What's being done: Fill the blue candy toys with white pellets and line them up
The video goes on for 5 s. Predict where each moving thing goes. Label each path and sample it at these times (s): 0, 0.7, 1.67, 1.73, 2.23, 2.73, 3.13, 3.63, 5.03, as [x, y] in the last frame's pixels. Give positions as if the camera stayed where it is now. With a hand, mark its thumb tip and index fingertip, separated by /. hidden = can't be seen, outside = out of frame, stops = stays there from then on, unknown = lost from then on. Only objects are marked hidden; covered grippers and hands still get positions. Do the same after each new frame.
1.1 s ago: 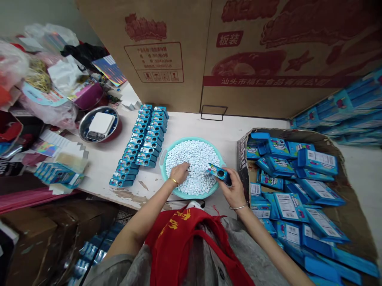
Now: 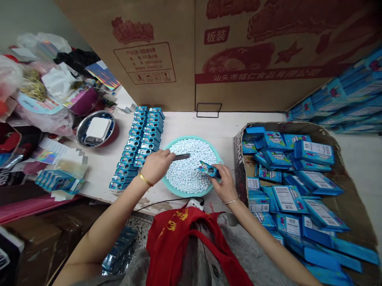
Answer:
narrow metal scoop: [181, 156] [190, 168] [190, 157] [192, 160] [155, 166] [137, 170] [140, 169] [184, 180] [191, 168]
blue candy toy box: [208, 169] [222, 169] [199, 172] [198, 172] [164, 175] [136, 179] [141, 172] stops
blue candy toy box: hidden hidden hidden hidden [299, 180] [261, 164] [231, 182] [226, 210] [202, 170]
left hand: [171, 161]/[174, 162] [182, 174]/[183, 169] [186, 177]/[187, 157] [188, 177]/[190, 159] [155, 178]/[154, 168] [136, 180]/[135, 173] [141, 175]/[138, 168] [182, 184]/[183, 182] [186, 175]/[187, 174]
right hand: [213, 176]/[210, 166] [222, 174]/[224, 166] [201, 177]/[201, 168] [198, 177]/[198, 168] [281, 181]/[304, 181] [256, 171]/[269, 164] [236, 179]/[232, 172] [236, 193]/[211, 191] [208, 177]/[205, 168]

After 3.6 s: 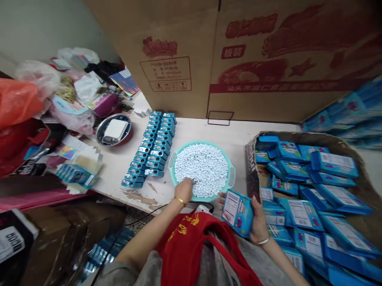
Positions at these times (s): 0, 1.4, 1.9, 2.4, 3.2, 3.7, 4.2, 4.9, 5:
narrow metal scoop: [193, 182] [204, 169] [185, 170] [198, 169] [204, 166] [189, 171] [200, 169] [201, 161] [187, 165]
blue candy toy box: [238, 212] [215, 172] [226, 169] [232, 170] [219, 169] [224, 168] [230, 168] [221, 168] [227, 168]
left hand: [192, 186]/[192, 184] [199, 174]/[199, 173] [181, 172]/[182, 172] [192, 174]/[193, 170] [196, 169]/[196, 170] [186, 176]/[187, 174] [194, 174]/[195, 170] [191, 167]/[190, 166] [181, 170]/[182, 169]
right hand: [250, 195]/[223, 193] [220, 179]/[217, 170] [228, 177]/[231, 169] [233, 177]/[235, 169] [223, 178]/[220, 167] [229, 176]/[227, 167] [232, 176]/[232, 168] [225, 178]/[223, 168] [229, 176]/[228, 167]

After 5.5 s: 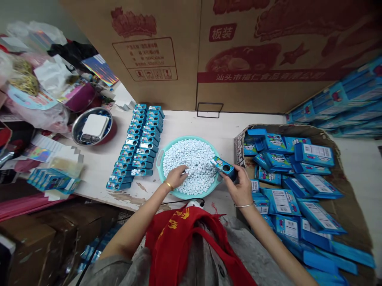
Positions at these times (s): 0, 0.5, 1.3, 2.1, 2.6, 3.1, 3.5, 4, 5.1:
narrow metal scoop: [191, 169] [195, 170] [170, 190] [136, 176] [186, 175] [178, 183] [188, 173] [191, 169] [176, 162]
blue candy toy box: [223, 167] [210, 171] [157, 210] [142, 181] stops
blue candy toy box: hidden hidden hidden [297, 184] [290, 182] [246, 184] [229, 192] [225, 177] [210, 171]
left hand: [188, 174]/[189, 169] [188, 176]/[188, 171] [163, 207]/[161, 198] [137, 183]/[132, 173] [181, 182]/[180, 178] [173, 189]/[174, 187] [189, 175]/[188, 171] [185, 173]/[184, 169] [168, 168]/[169, 166]
right hand: [224, 174]/[229, 166] [213, 178]/[210, 168] [178, 210]/[179, 189] [288, 190]/[299, 190] [282, 184]/[290, 180] [270, 181]/[240, 168] [231, 187]/[225, 177] [226, 177]/[228, 168] [212, 177]/[212, 169]

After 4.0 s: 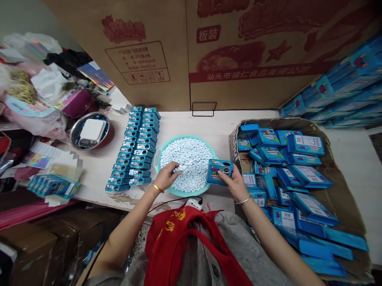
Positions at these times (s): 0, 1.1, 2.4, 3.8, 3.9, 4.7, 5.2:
narrow metal scoop: [186, 167] [171, 161] [196, 167] [193, 166] [194, 165] [188, 167] [192, 168]
blue candy toy box: [220, 172] [205, 168] [203, 168] [202, 169] [202, 169] [221, 167] [205, 168]
left hand: [180, 172]/[180, 168] [164, 167]/[165, 165] [184, 168]/[183, 169] [185, 170]/[186, 170] [187, 170]/[186, 172] [184, 170]/[186, 166] [183, 171]/[184, 168]
right hand: [220, 172]/[222, 164] [207, 174]/[206, 165] [208, 174]/[205, 165] [206, 175]/[202, 166] [206, 175]/[202, 166] [220, 172]/[223, 165] [210, 174]/[206, 165]

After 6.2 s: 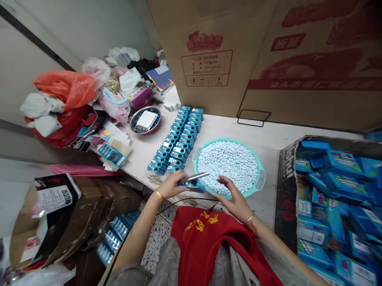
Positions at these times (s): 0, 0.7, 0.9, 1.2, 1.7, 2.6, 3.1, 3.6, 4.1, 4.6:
narrow metal scoop: [196, 176] [175, 165] [173, 161] [202, 156] [224, 161] [215, 172] [215, 174] [216, 174] [227, 170] [234, 170]
blue candy toy box: [191, 184] [175, 171] stops
blue candy toy box: hidden hidden hidden outside [362, 206] [265, 128] [256, 126] [276, 139] [269, 177] [246, 176]
left hand: [191, 189]/[190, 181] [171, 176]/[169, 163] [174, 168]/[167, 155] [199, 164]/[198, 158] [219, 166]/[218, 163] [214, 174]/[215, 172] [214, 176]/[215, 173] [219, 178]/[219, 175] [220, 176]/[220, 171] [227, 176]/[228, 172]
right hand: [215, 195]/[219, 179] [248, 190]/[248, 185] [361, 195]/[375, 195] outside [335, 208]/outside [266, 140]/[270, 135] [252, 133]/[262, 122] [278, 132]/[269, 136] [265, 180]/[271, 172] [251, 182]/[249, 173]

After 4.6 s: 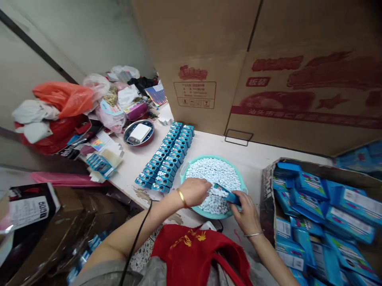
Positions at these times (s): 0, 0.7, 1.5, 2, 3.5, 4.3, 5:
narrow metal scoop: [215, 190] [201, 189] [214, 186] [195, 179] [202, 177] [218, 180] [212, 170]
blue candy toy box: [228, 195] [236, 194] [226, 193] [233, 191] [239, 187] [235, 187] [225, 190]
left hand: [208, 195]/[210, 191] [198, 192]/[199, 191] [207, 192]/[208, 189] [191, 184]/[191, 182] [197, 180]/[197, 179] [210, 184]/[211, 180] [208, 180]/[206, 174]
right hand: [232, 202]/[230, 193] [236, 201]/[242, 194] [231, 201]/[232, 192] [234, 198]/[238, 191] [241, 194]/[243, 186] [238, 195]/[239, 186] [226, 197]/[231, 191]

